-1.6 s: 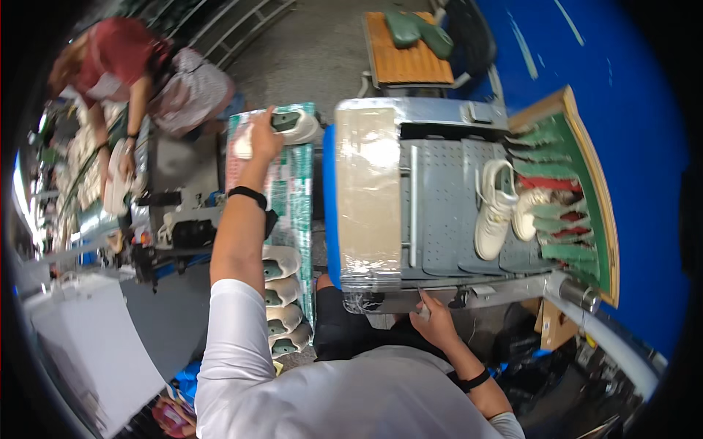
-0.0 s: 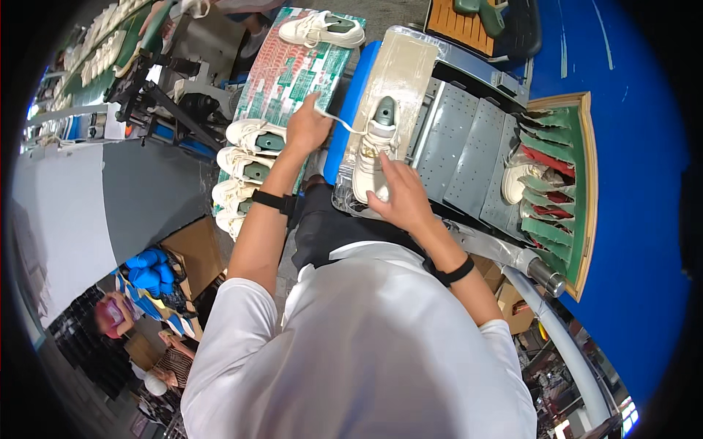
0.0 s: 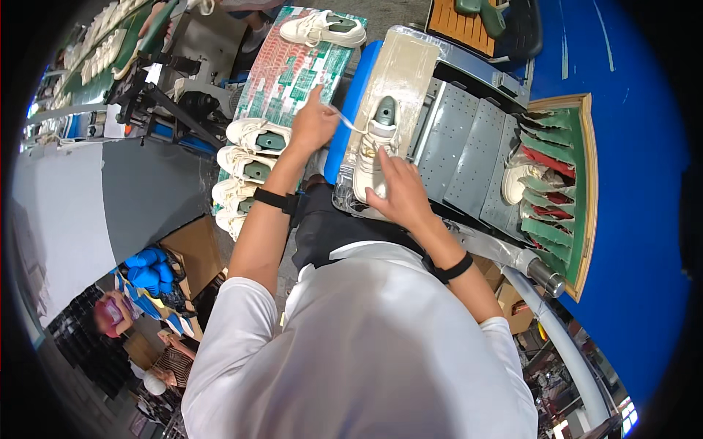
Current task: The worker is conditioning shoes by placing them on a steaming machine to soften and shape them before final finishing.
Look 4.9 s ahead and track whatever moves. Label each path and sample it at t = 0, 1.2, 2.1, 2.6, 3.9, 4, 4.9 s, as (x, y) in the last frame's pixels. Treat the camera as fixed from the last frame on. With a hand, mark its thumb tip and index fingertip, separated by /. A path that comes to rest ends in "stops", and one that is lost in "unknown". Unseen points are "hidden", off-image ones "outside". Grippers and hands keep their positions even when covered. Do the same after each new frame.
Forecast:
white sneaker on green last: (376, 151) (377, 154) (383, 151) (382, 154) (364, 143) (363, 141) (358, 113)
small white-handled lace hook: (380, 189) (395, 191) (410, 186) (399, 184) (373, 180) (377, 182) (417, 207)
left hand: (341, 123)/(337, 113) (390, 131)/(391, 103) (374, 127)/(371, 119) (378, 128)/(373, 121) (388, 131)/(377, 126) (387, 131)/(376, 125) (374, 139)/(353, 108)
right hand: (374, 191)/(385, 153) (384, 195)/(402, 158) (402, 194)/(420, 165) (385, 187)/(404, 153) (361, 187)/(373, 153) (360, 188)/(372, 156) (406, 211)/(418, 192)

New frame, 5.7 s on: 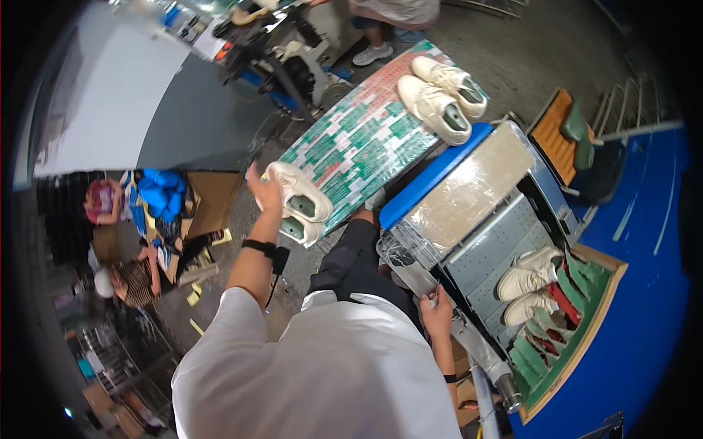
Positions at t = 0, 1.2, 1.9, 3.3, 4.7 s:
white sneaker on green last: (528, 274) (528, 274) (528, 274) (451, 232) (440, 232)
small white-handled lace hook: (433, 297) (437, 300) (428, 332) (445, 274) (437, 277)
left hand: (271, 169)/(254, 163) (315, 187)/(336, 194) (480, 288)/(488, 262) (436, 248)/(434, 218) (427, 164)/(426, 152)
right hand: (423, 298)/(439, 286) (425, 298)/(445, 285) (420, 326)/(441, 323) (439, 267)/(457, 259) (426, 274)/(455, 252)

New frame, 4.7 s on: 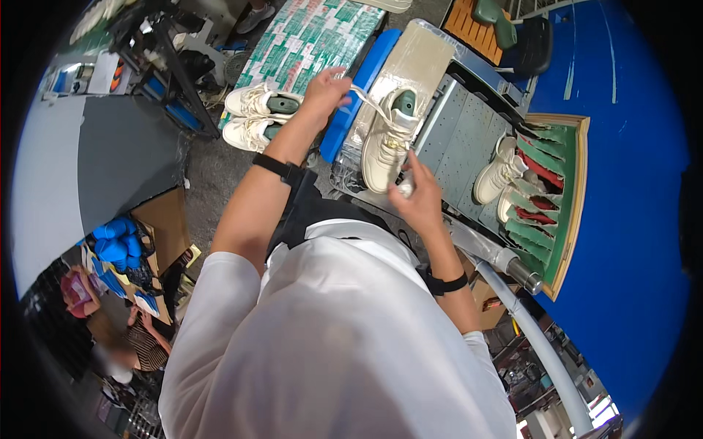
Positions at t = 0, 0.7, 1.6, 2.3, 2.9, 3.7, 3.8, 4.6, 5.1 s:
white sneaker on green last: (390, 140) (395, 140) (394, 132) (395, 143) (392, 144) (394, 142) (393, 142) (391, 138) (349, 115)
small white-handled lace hook: (405, 184) (415, 176) (385, 164) (411, 186) (417, 224) (409, 189) (403, 201) (401, 195) (389, 196)
left hand: (351, 80)/(346, 71) (394, 134)/(384, 120) (391, 124)/(401, 97) (409, 126)/(405, 101) (403, 124)/(391, 113) (405, 123)/(392, 111) (406, 123)/(392, 112) (393, 120)/(383, 112) (352, 109)/(342, 97)
right hand: (393, 185)/(413, 154) (399, 176)/(423, 150) (369, 172)/(384, 143) (403, 186)/(423, 153) (406, 228)/(421, 196) (400, 191)/(417, 159) (395, 201)/(414, 168) (389, 198)/(401, 164) (377, 195)/(394, 178)

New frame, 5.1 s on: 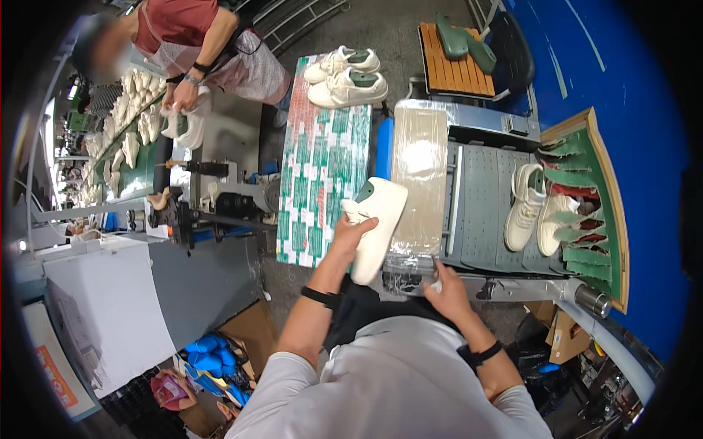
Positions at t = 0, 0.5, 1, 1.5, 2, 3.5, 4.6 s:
white sneaker on green last: (375, 228) (354, 114) (338, 115) stops
white sneaker on green last: (524, 206) (524, 206) (526, 196) (445, 214) (406, 242) stops
small white-handled lace hook: (436, 283) (428, 293) (435, 317) (449, 290) (432, 271) (439, 301) (404, 276)
left hand: (377, 220)/(365, 208) (350, 126)/(341, 97) (533, 213)/(513, 185) (448, 224)/(433, 205) (390, 244)/(381, 244) (411, 221)/(410, 186) (418, 222)/(413, 183)
right hand: (425, 287)/(437, 264) (416, 297)/(434, 273) (421, 319)/(442, 297) (436, 294)/(452, 270) (420, 276)/(430, 251) (432, 307)/(440, 272) (396, 277)/(404, 244)

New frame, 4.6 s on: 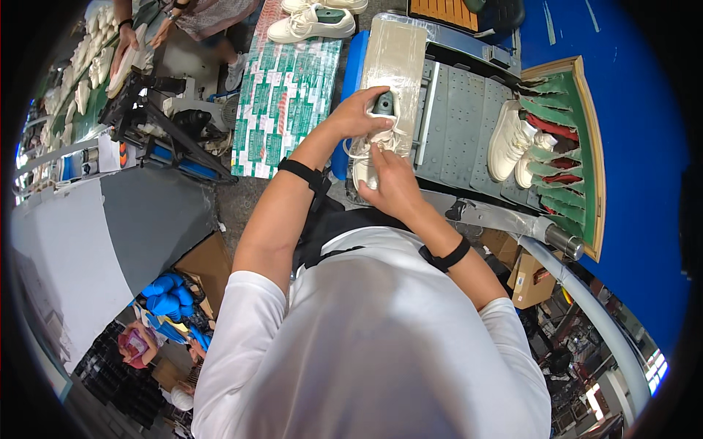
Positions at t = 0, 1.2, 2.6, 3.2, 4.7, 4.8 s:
white sneaker on green last: (375, 140) (375, 135) (304, 59) (298, 57) stops
white sneaker on green last: (509, 142) (509, 142) (509, 142) (488, 131) (379, 152) (378, 152)
small white-handled lace hook: (372, 180) (359, 178) (409, 211) (412, 249) (409, 187) (404, 187)
left hand: (390, 126)/(387, 89) (382, 123)/(373, 105) (298, 66)/(301, 45) (502, 147)/(480, 106) (380, 132)/(376, 128) (376, 124)/(373, 120)
right hand: (364, 181)/(374, 146) (349, 185)/(354, 147) (397, 214)/(412, 192) (399, 249)/(418, 229) (398, 191)/(406, 156) (394, 191)/(402, 154)

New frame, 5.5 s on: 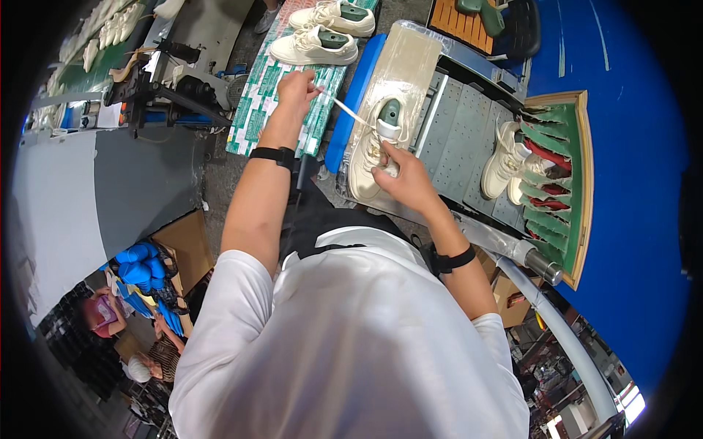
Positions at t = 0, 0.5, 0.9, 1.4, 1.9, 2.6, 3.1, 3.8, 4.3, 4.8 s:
white sneaker on green last: (376, 148) (379, 149) (377, 150) (378, 152) (375, 150) (353, 138) (303, 75) stops
white sneaker on green last: (503, 162) (503, 162) (503, 162) (503, 162) (503, 162) (503, 162) (503, 162) (496, 147) (380, 144) (370, 146)
small white-handled lace hook: (391, 167) (339, 209) (398, 186) (395, 188) (374, 182) (407, 196) (398, 211) (394, 265) (400, 203) (366, 180)
left hand: (319, 70)/(303, 69) (394, 133)/(403, 107) (396, 135)/(403, 106) (397, 136)/(403, 108) (399, 137)/(405, 108) (345, 112)/(340, 109) (313, 80)/(315, 60) (494, 159)/(483, 133) (381, 157)/(360, 127) (364, 105)/(354, 78)
right hand: (374, 173)/(385, 144) (333, 216)/(336, 179) (389, 191)/(406, 156) (385, 193)/(403, 158) (368, 187)/(382, 149) (396, 196)/(408, 177) (386, 212)/(403, 191) (383, 261)/(403, 249) (386, 206)/(406, 179) (360, 184)/(372, 147)

